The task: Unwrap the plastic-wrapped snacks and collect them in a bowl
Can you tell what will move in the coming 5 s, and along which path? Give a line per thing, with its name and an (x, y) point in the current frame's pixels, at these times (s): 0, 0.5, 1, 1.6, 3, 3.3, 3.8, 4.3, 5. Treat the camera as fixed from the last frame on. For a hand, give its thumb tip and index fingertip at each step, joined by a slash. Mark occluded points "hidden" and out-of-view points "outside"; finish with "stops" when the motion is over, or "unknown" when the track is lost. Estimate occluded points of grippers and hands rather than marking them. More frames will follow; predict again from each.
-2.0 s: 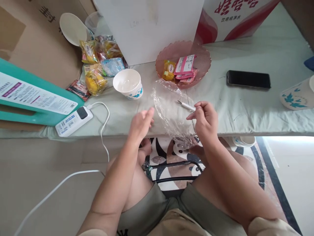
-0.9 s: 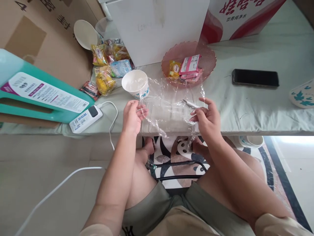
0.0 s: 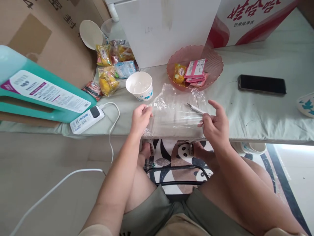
clear plastic wrap sheet: (175, 115) (176, 114) (177, 117) (175, 119) (176, 124) (175, 123) (171, 129) (166, 143) (175, 111)
left hand: (154, 107)/(150, 109) (151, 111)/(148, 109) (143, 108)/(142, 104) (150, 111)/(146, 113) (147, 122)/(142, 108) (145, 116)/(143, 110) (142, 104)/(137, 114) (167, 120)/(160, 124) (168, 118)/(155, 101)
right hand: (204, 115)/(205, 102) (212, 111)/(214, 100) (214, 111)/(211, 103) (209, 121)/(203, 110) (214, 112)/(211, 110) (206, 115)/(207, 108) (207, 114)/(207, 109) (178, 144)/(174, 132) (190, 121)/(197, 103)

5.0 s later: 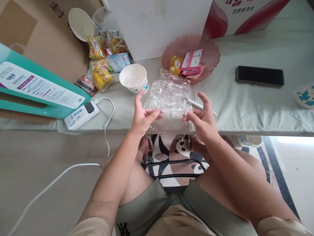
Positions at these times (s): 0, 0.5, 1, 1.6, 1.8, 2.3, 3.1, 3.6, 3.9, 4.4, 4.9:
clear plastic wrap sheet: (170, 104) (169, 123) (171, 115) (171, 118) (175, 120) (174, 123) hidden hidden (133, 83) stops
clear plastic wrap sheet: (101, 75) (101, 75) (101, 75) (101, 75) (101, 75) (101, 75) (101, 75) (101, 82) (94, 72) (165, 104) (158, 98)
bunch of yellow snack packets: (101, 77) (101, 77) (101, 77) (101, 77) (101, 77) (101, 77) (101, 77) (101, 82) (94, 72) (164, 102) (159, 97)
white craft knife: (199, 106) (199, 106) (199, 106) (199, 106) (199, 106) (199, 106) (199, 106) (199, 106) (199, 106) (199, 106) (194, 100)
left hand: (162, 111)/(150, 94) (162, 120)/(160, 119) (167, 114)/(163, 112) (158, 113)/(157, 112) (175, 119)/(171, 113) (163, 115)/(163, 114) (126, 97)/(124, 102) (116, 92)/(113, 100) (112, 96)/(108, 103) (146, 106)/(149, 96) (159, 101)/(147, 87)
right hand: (185, 114)/(192, 96) (185, 119)/(184, 121) (177, 119)/(180, 120) (181, 119)/(184, 113) (180, 121)/(184, 120) (176, 123)/(182, 122) (138, 92)/(134, 89) (108, 90)/(93, 82) (97, 79)/(78, 68) (167, 107)/(164, 106) (195, 102)/(193, 100)

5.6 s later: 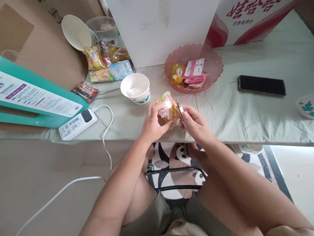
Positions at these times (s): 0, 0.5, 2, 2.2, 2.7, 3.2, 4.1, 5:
clear plastic wrap sheet: (167, 108) (161, 104) (175, 117) (172, 133) (180, 129) (169, 123) (169, 116) (153, 121)
bunch of yellow snack packets: (167, 109) (162, 103) (180, 118) (178, 130) (179, 123) (172, 122) (178, 117) (183, 110)
white craft knife: (183, 118) (180, 119) (216, 101) stops
left hand: (173, 121)/(164, 107) (167, 119)/(146, 109) (141, 109)/(138, 111) (150, 111)/(148, 112) (164, 122)/(167, 117) (148, 107)/(145, 112) (152, 116)/(151, 123) (111, 106)/(127, 107)
right hand: (181, 111)/(178, 111) (177, 118)/(185, 124) (219, 107)/(212, 106) (185, 129)/(183, 120) (188, 118)/(186, 115) (178, 126)/(177, 117) (184, 115)/(184, 104) (192, 107)/(178, 102)

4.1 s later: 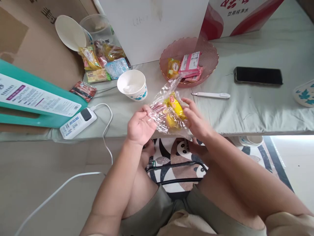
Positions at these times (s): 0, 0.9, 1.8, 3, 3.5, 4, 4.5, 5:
clear plastic wrap sheet: (166, 111) (150, 117) (135, 117) (176, 117) (166, 113) (166, 118) (165, 116) (170, 117)
bunch of yellow snack packets: (175, 111) (179, 105) (187, 97) (182, 60) stops
left hand: (148, 111)/(147, 117) (107, 103)/(123, 103) (95, 104)/(108, 112) (163, 125)/(157, 109) (133, 98)/(129, 100) (145, 110)/(143, 106) (140, 107)/(132, 106) (136, 112)/(131, 111)
right hand: (180, 109)/(180, 99) (188, 101)/(174, 97) (177, 108)/(182, 93) (189, 105)/(184, 111) (197, 98)/(192, 105) (201, 95)/(197, 105) (191, 107)/(192, 104) (203, 101)/(208, 103)

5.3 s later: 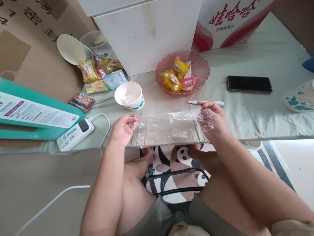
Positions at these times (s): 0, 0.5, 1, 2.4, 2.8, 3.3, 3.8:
clear plastic wrap sheet: (168, 127) (170, 126) (172, 116) (165, 121) (166, 116) (164, 125) (167, 135)
left hand: (132, 117)/(133, 119) (147, 131)/(141, 122) (135, 125)/(150, 111) (157, 129)/(139, 106) (159, 135)/(159, 121) (157, 132)/(157, 130) (161, 127)/(157, 117)
right hand: (200, 109)/(204, 109) (204, 110)/(204, 105) (179, 126)/(183, 129) (172, 130)/(185, 103) (171, 139)/(164, 124) (174, 134)/(173, 135) (169, 131)/(172, 131)

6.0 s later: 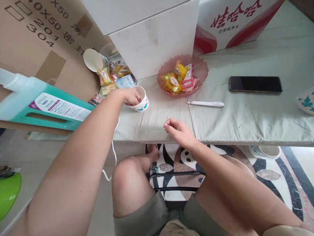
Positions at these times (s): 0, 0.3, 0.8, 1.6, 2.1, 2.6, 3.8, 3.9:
white craft knife: (206, 103) (206, 103) (206, 103) (204, 104) (201, 110) (168, 122) (196, 112) (195, 110)
plastic-wrapped blue snack pack: (125, 82) (125, 82) (125, 82) (151, 111) (150, 116) (156, 115) (157, 119) (159, 118)
left hand: (138, 107)/(138, 103) (138, 106)/(139, 103) (124, 90)/(121, 77) (152, 110)/(155, 108) (150, 123)/(147, 110) (157, 119)/(153, 105) (157, 120)/(150, 110) (158, 122)/(154, 112)
right hand: (164, 126)/(165, 129) (163, 125)/(164, 129) (155, 125)/(158, 130) (192, 108)/(189, 103) (197, 112)/(197, 110) (160, 121)/(161, 123) (193, 113)/(193, 110) (192, 111)/(193, 106)

